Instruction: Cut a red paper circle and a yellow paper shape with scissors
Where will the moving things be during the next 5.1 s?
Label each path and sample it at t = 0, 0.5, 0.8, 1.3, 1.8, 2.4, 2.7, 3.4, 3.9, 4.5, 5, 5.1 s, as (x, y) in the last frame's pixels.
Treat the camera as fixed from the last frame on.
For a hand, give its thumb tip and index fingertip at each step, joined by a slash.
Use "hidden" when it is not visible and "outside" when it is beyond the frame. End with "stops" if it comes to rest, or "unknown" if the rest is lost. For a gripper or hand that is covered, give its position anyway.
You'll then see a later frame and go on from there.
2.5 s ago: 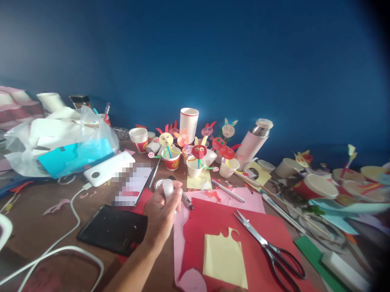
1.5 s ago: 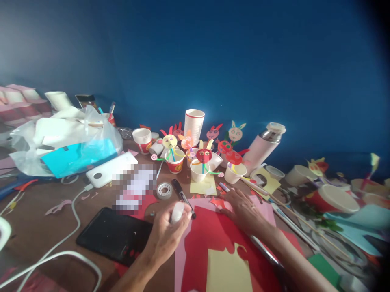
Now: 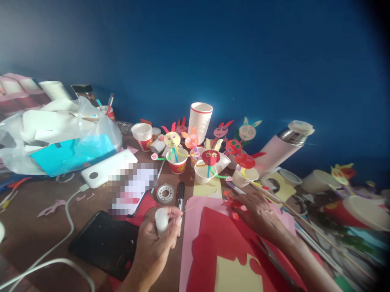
white glue stick: (162, 221) (167, 218) (182, 223) (236, 247) (231, 252) (231, 260) (231, 256) (231, 260) (231, 259) (232, 265) stops
red paper sheet: (244, 251) (246, 251) (258, 266) outside stops
pink paper sheet: (213, 204) (213, 199) (217, 201) (240, 210) stops
yellow paper with cutouts: (238, 277) (234, 278) (236, 288) stops
black-handled scissors: (282, 270) (283, 274) outside outside stops
left hand: (179, 216)/(177, 215) (176, 218)/(179, 212) (190, 221)/(194, 216) (251, 267)/(246, 251) (237, 270)/(240, 259) (234, 277)/(242, 271) (234, 275)/(244, 256) (233, 275)/(242, 265) (232, 275)/(240, 257) (234, 278)/(233, 269) stops
right hand: (237, 205)/(233, 203) (235, 202)/(229, 194) (246, 207)/(239, 202) (264, 241)/(267, 245) (257, 244)/(265, 250) (262, 245)/(270, 250) (276, 239)/(278, 242) (276, 238)/(278, 242) (273, 253)/(283, 256) stops

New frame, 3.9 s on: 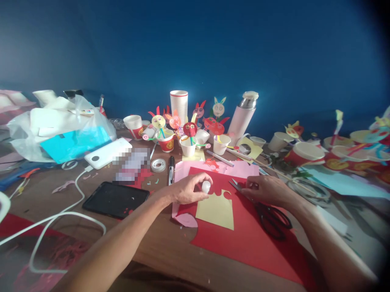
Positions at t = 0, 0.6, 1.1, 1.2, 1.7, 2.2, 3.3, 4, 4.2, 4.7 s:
black and silver marker: (171, 172) (171, 172) (171, 172) (171, 172) (171, 172) (173, 175) (245, 164) (252, 171) (248, 163) (234, 148)
black marker cap: (172, 162) (172, 162) (172, 162) (172, 162) (172, 162) (170, 162) (232, 177) (237, 185) (239, 184) (210, 167)
left hand: (208, 197)/(213, 187) (208, 198)/(207, 193) (208, 198)/(207, 194) (208, 198)/(206, 195) (207, 198)/(205, 194) (204, 193)/(205, 194) (204, 198)/(206, 194) (206, 184)/(207, 173) (202, 168)/(206, 171) (225, 169)/(233, 154)
right hand: (242, 188)/(250, 190) (242, 188)/(250, 191) (242, 188)/(250, 192) (242, 189)/(250, 192) (208, 164)/(210, 168) (173, 170)/(166, 174) (240, 163)/(241, 163) (251, 165)/(245, 164) (246, 161)/(237, 158) (223, 148)/(216, 144)

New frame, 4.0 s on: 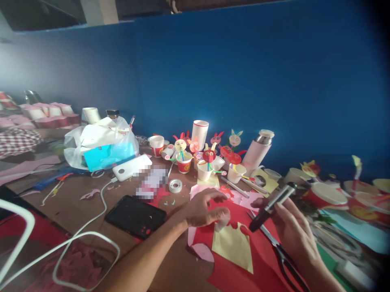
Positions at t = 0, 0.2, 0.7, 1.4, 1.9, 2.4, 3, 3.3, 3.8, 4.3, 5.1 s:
black and silver marker: (273, 207) (269, 199) (257, 183) (264, 151) outside (275, 192) (266, 200) (262, 202) (252, 212) (248, 215) (245, 219)
black marker cap: (259, 221) (262, 219) (236, 198) (248, 169) (216, 180) hidden hidden hidden (190, 208) stops
left hand: (230, 215)/(229, 203) (227, 198)/(229, 200) (255, 205)/(259, 190) (250, 168)/(251, 171) (216, 187)/(218, 184) (210, 191)/(209, 192) (225, 208)/(223, 200) (229, 218)/(227, 203) (227, 219)/(230, 217) stops
right hand: (274, 202)/(267, 199) (270, 197)/(260, 192) (252, 185)/(243, 178) (258, 146)/(249, 159) outside (279, 184)/(270, 189) (265, 196)/(262, 204) (257, 201)/(257, 206) (245, 211)/(245, 216) (242, 218)/(241, 225) (239, 221)/(238, 223)

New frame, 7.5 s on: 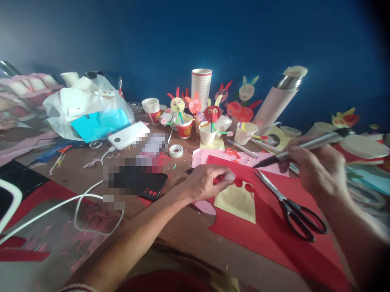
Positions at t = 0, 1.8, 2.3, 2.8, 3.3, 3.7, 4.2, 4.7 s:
black and silver marker: hidden hidden (220, 149) (236, 154) (251, 172) (255, 188) (250, 199) (260, 196)

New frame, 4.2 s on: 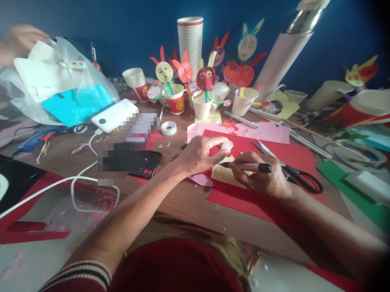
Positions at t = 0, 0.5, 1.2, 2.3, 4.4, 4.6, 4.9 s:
white glue stick: (226, 147) (226, 147) (215, 137) (236, 149) (239, 149) stops
black and silver marker: (247, 167) (257, 162) (291, 141) (300, 133) (231, 122) (236, 122) (246, 124)
left hand: (229, 151)/(228, 154) (230, 150)/(228, 153) (218, 136)/(216, 132) (239, 153)/(241, 144) (241, 154)/(243, 147) stops
right hand: (233, 166)/(235, 166) (237, 163)/(237, 165) (277, 142)/(271, 138) (280, 133)/(278, 135) (224, 138)/(224, 139) (227, 137)/(233, 138) (234, 137)/(236, 143)

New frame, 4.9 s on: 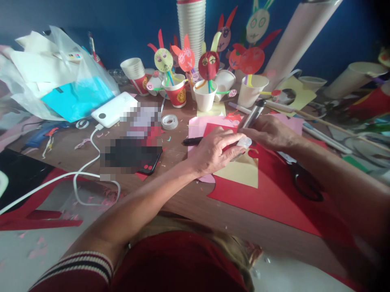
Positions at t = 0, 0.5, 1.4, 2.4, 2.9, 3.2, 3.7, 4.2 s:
white glue stick: (244, 143) (244, 143) (244, 143) (244, 143) (244, 144) (244, 144) (243, 142) (228, 129)
black and silver marker: (252, 116) (275, 131) (276, 157) (256, 176) (241, 176) (289, 174) (359, 128) (328, 134)
left hand: (245, 149)/(247, 142) (248, 150)/(245, 145) (249, 150)/(241, 151) (248, 149)/(244, 148) (246, 148)/(244, 148) (249, 148)/(242, 150) (249, 146)/(244, 148) (230, 126)/(229, 126)
right hand: (239, 131)/(241, 137) (253, 142)/(253, 146) (255, 160)/(256, 162) (240, 171)/(237, 170) (232, 167)/(228, 168) (253, 169)/(253, 164) (329, 129)/(333, 124) (307, 132)/(300, 133)

